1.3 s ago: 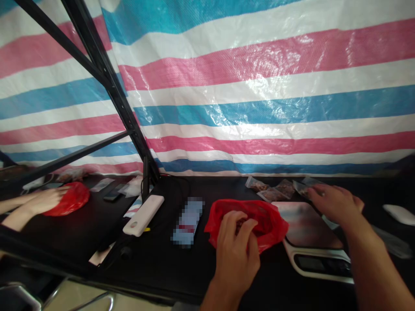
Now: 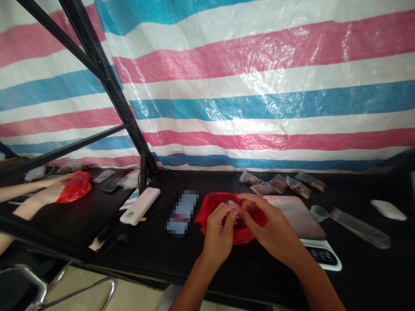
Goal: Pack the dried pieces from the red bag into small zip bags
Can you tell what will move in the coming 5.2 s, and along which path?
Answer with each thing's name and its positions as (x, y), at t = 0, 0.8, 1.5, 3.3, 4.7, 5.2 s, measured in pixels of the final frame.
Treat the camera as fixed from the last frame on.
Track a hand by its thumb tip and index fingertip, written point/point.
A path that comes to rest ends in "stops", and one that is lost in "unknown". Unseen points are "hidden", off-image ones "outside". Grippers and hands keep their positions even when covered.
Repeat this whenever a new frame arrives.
small clear zip bag of dried pieces: (235, 207) (230, 203) (237, 203) (354, 215) (351, 211) (351, 211)
small clear zip bag of dried pieces: (298, 187) (298, 187) (298, 187) (298, 187) (291, 169) (228, 197)
left hand: (237, 209)/(242, 220) (222, 201)/(229, 210) (240, 215)/(230, 193) (226, 210)/(227, 197) (224, 214)/(233, 208) (221, 199)/(225, 202)
right hand: (244, 210)/(237, 197) (255, 194)/(252, 189) (242, 203)/(239, 194) (373, 222)/(370, 211) (292, 179)/(287, 174) (241, 214)/(230, 201)

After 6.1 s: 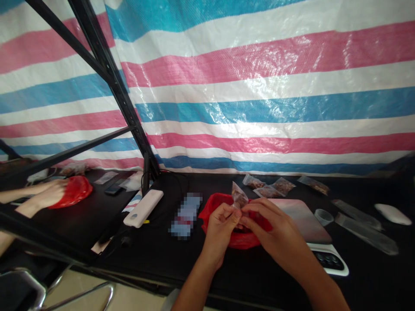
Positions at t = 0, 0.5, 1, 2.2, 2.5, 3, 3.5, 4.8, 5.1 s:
small clear zip bag of dried pieces: (239, 197) (238, 197) (234, 198) (231, 203) (231, 205) (234, 203) (232, 204) (356, 217) (348, 216)
left hand: (242, 209)/(237, 217) (248, 216)/(240, 217) (234, 213)/(238, 221) (238, 216)/(231, 195) (241, 220)/(229, 192) (236, 216)/(231, 191) (239, 218)/(227, 191) (230, 215)/(235, 202) (230, 217)/(240, 207)
right hand: (244, 216)/(241, 213) (245, 217)/(241, 218) (238, 215)/(236, 220) (239, 205)/(237, 189) (241, 204)/(238, 198) (246, 200)/(243, 198) (246, 200)/(242, 194) (357, 218)/(365, 207) (315, 197)/(312, 190)

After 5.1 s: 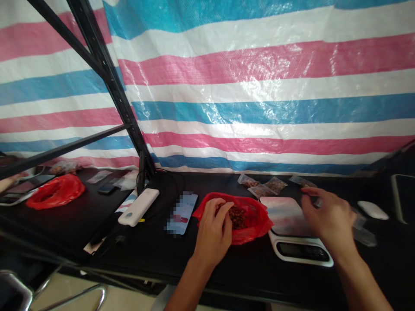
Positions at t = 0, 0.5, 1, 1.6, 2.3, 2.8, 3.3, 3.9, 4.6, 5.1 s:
small clear zip bag of dried pieces: (261, 191) (251, 188) (248, 184) (250, 195) (237, 195) (233, 201) (234, 202) (233, 196) (227, 198) (227, 199)
left hand: (225, 213)/(235, 203) (229, 222)/(242, 216) (248, 245)/(254, 243) (249, 225)/(255, 218) (238, 206)/(239, 210) (231, 208)/(235, 213) (223, 197)/(230, 206) (234, 209)/(227, 189) (233, 209)/(223, 189) (232, 208)/(227, 193)
right hand: (304, 193)/(301, 188) (255, 188)/(252, 187) (252, 185)/(248, 182) (258, 195)/(262, 181) (236, 210)/(236, 198) (239, 201)/(239, 192) (243, 191)/(241, 189) (237, 197)/(237, 185) (238, 195)/(235, 187) (237, 196)/(233, 190)

